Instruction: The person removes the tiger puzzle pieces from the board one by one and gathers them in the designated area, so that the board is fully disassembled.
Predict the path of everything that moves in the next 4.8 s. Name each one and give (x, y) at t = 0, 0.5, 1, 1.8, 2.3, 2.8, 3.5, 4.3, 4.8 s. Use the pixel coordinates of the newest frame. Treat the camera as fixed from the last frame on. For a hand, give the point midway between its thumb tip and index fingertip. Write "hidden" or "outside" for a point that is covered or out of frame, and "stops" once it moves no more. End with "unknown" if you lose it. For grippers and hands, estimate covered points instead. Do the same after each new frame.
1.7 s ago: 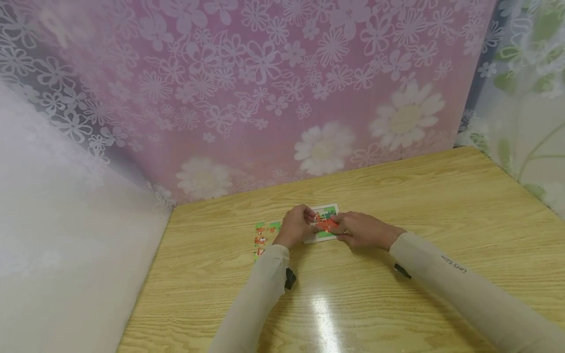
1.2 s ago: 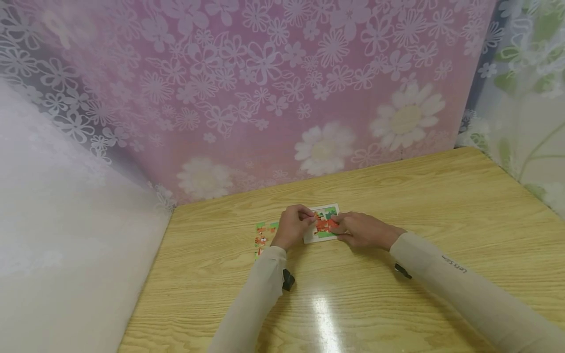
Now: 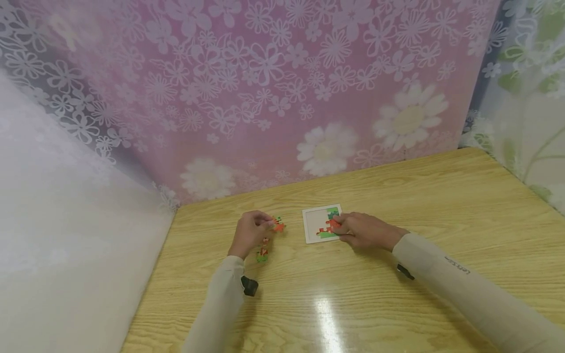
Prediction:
orange tiger puzzle piece: (278, 225) (272, 235) (278, 240) (279, 241) hidden hidden (278, 241) stops
left hand: (280, 222) (276, 229) (281, 235) (282, 235) (303, 227) (323, 227) (328, 232) stops

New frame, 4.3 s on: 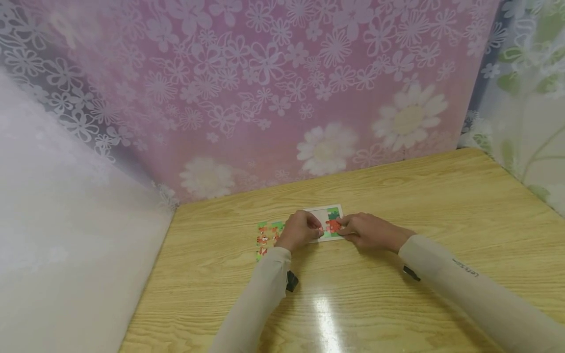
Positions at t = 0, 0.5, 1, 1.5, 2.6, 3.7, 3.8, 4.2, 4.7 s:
green and red edge puzzle piece: (326, 233) (324, 233) (322, 230) (298, 229) (279, 249) stops
left hand: (328, 230) (327, 229) (323, 225) (299, 226) (280, 245) (282, 251) (283, 250) (290, 234) (318, 222)

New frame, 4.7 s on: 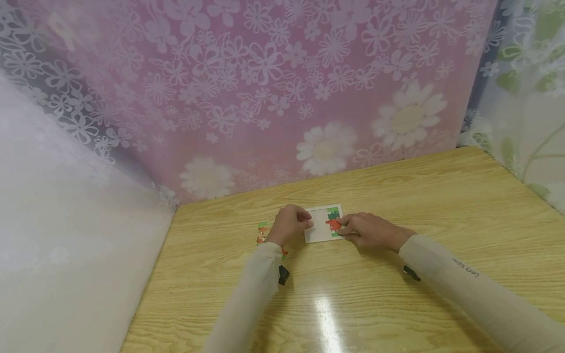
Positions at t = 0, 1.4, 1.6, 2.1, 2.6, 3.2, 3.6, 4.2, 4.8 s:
green and blue corner puzzle piece: (333, 213) (333, 211) (333, 211) (333, 210) (318, 208) (300, 213) (290, 217) (290, 225) (293, 225)
left hand: (318, 222) (336, 216) (335, 216) (335, 212) (320, 210) (303, 215) (294, 220) (294, 225) (295, 225)

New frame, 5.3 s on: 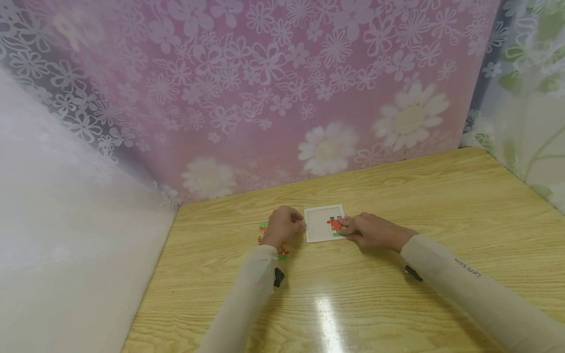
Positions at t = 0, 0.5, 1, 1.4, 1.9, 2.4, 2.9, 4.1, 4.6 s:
red puzzle piece with dark green tabs: (335, 223) (335, 223) (336, 222) (336, 222) (336, 221) (336, 221) (325, 217) (291, 235) (292, 236)
left hand: (311, 222) (336, 223) (336, 222) (336, 221) (336, 220) (334, 219) (324, 217) (291, 234) (292, 235)

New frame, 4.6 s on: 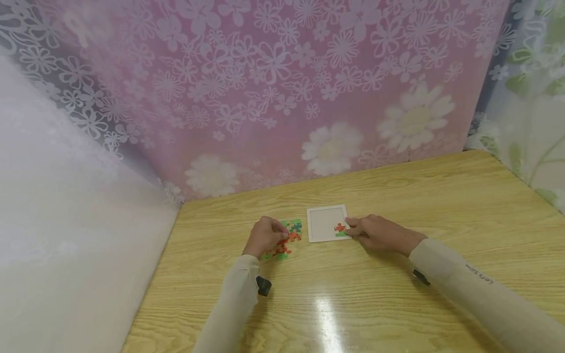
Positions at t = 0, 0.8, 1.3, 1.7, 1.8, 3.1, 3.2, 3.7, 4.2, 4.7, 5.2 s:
red and green corner puzzle piece: (340, 229) (340, 229) (340, 229) (340, 229) (340, 229) (341, 229) (341, 229) (342, 229) (335, 228) (309, 231) (297, 244)
left hand: (294, 235) (303, 227) (325, 226) (340, 230) (341, 230) (342, 228) (342, 228) (344, 229) (337, 228) (311, 231) (299, 245)

